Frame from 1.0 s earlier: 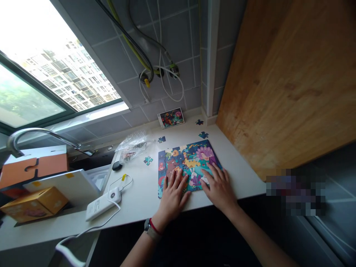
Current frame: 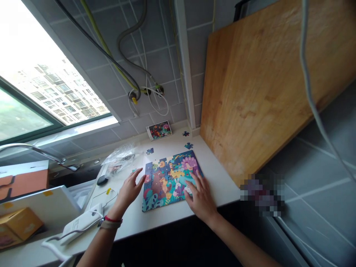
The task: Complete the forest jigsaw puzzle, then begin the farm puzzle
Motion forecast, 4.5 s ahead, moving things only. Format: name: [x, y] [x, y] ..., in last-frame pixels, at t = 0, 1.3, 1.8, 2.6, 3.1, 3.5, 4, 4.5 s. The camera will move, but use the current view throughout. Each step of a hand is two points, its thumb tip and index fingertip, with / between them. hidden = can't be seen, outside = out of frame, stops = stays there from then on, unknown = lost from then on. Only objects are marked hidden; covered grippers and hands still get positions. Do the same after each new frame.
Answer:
light teal jigsaw piece: hidden [135, 173] [149, 167] [149, 166] [151, 165] [150, 165] [150, 166] [156, 164]
left hand: [145, 175]/[143, 169] [136, 175]/[131, 168] [148, 166]/[149, 165] [155, 169]/[153, 161] [153, 168]/[154, 162] [154, 168]/[154, 160] [153, 167]/[153, 162] [156, 163]/[155, 165]
right hand: [188, 190]/[185, 181] [185, 190]/[181, 189] stops

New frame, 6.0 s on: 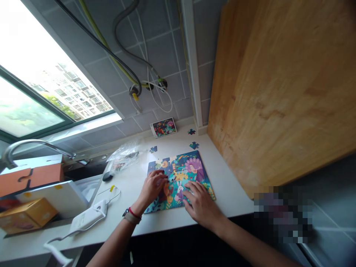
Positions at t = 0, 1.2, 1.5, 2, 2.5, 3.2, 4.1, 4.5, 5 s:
left hand: [167, 178]/[167, 178] [157, 180]/[159, 180] [154, 180]/[156, 180] [152, 179]/[154, 179] [154, 180]/[155, 179] [157, 181]/[158, 180] [166, 183]/[171, 177] [173, 182]/[174, 175] [169, 164]/[168, 159]

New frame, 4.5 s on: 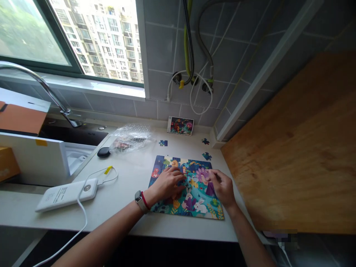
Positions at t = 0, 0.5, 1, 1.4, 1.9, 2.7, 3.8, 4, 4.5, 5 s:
light teal jigsaw piece: hidden [188, 161] [188, 167] [189, 173] hidden hidden hidden hidden hidden hidden
blue and teal jigsaw piece: [207, 156] [207, 156] [207, 156] [207, 156] [207, 156] [207, 156] [193, 166] [191, 165] [195, 164] [193, 167]
left hand: [185, 187]/[187, 180] [185, 166]/[186, 160] [185, 166]/[185, 163] [185, 167]/[185, 167] [191, 185]/[194, 178] [191, 189]/[194, 188] [177, 166]/[184, 164] [177, 166]/[184, 164] [176, 161]/[181, 162] [174, 161]/[181, 162]
right hand: [209, 172]/[206, 174] [196, 156]/[193, 156] [189, 166]/[189, 166] [191, 175]/[197, 175] [198, 156]/[203, 168] [204, 158]/[209, 156] [194, 174]/[197, 173] [194, 168]/[196, 169] [199, 155]/[200, 160] [189, 175]/[190, 168]

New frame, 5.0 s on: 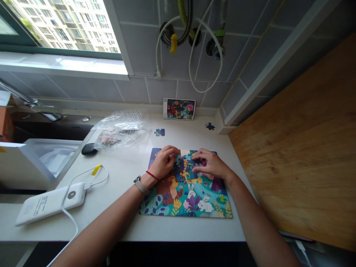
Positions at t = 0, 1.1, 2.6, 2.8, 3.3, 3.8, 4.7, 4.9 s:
blue and teal jigsaw piece: [195, 160] [192, 161] [195, 158] [190, 160] [183, 157] [182, 153] [188, 154] [186, 157]
left hand: [172, 155]/[180, 155] [158, 141]/[162, 139] [176, 159]/[185, 157] [184, 164]/[188, 159] [182, 162]/[181, 154] [175, 162]/[181, 151] [177, 159]/[182, 151] [179, 158]/[183, 147]
right hand: [191, 170]/[191, 160] [193, 156]/[195, 156] [199, 150]/[197, 150] [193, 157]/[190, 153] [188, 163]/[185, 156] [188, 159]/[183, 155] [195, 149]/[193, 147] [190, 151]/[187, 151]

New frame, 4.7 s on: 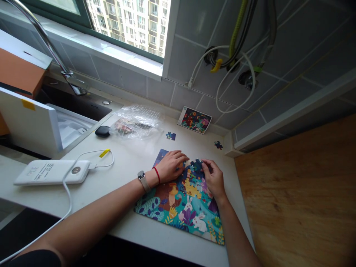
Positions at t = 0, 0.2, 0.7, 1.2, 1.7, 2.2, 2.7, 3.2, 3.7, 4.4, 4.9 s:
blue and teal jigsaw piece: [196, 165] [194, 168] [190, 163] [190, 163] [189, 163] [191, 163] [190, 164] [190, 164] [190, 164] hidden hidden
left hand: [183, 167]/[190, 160] [186, 166]/[193, 157] [187, 160]/[185, 161] [185, 164]/[187, 164] [185, 166]/[188, 166] [184, 166]/[189, 165] [185, 169]/[188, 167] [185, 169]/[189, 166] [186, 169]/[189, 165] [181, 162]/[188, 161] [165, 143]/[170, 142]
right hand: [203, 163]/[200, 160] [199, 163]/[195, 162] [194, 163]/[193, 159] [198, 161]/[197, 159] [194, 167]/[191, 164] [196, 166]/[193, 161] [195, 167]/[192, 162] [193, 167]/[191, 163] [196, 164]/[193, 164] [215, 148]/[215, 145] [214, 147]/[214, 145]

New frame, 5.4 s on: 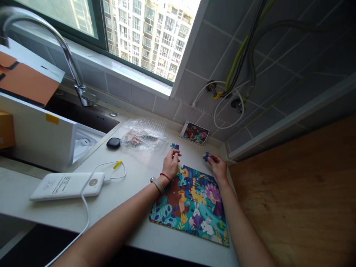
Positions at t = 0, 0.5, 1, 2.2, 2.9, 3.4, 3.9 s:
dark navy jigsaw piece: [206, 156] [192, 166] [195, 165] [196, 173] hidden hidden hidden
blue-purple jigsaw edge piece: [175, 147] [175, 147] [175, 147] [176, 148] [172, 148] [180, 162] [175, 163]
left hand: [177, 153]/[179, 153] [187, 165]/[190, 163] [188, 165]/[189, 163] [171, 151]/[180, 145] [172, 154]/[174, 146] [182, 161]/[181, 157] [179, 164]/[179, 163]
right hand: [206, 156]/[207, 154] [196, 167]/[194, 164] [197, 167]/[195, 165] [203, 169]/[199, 170] [199, 168]/[195, 166] stops

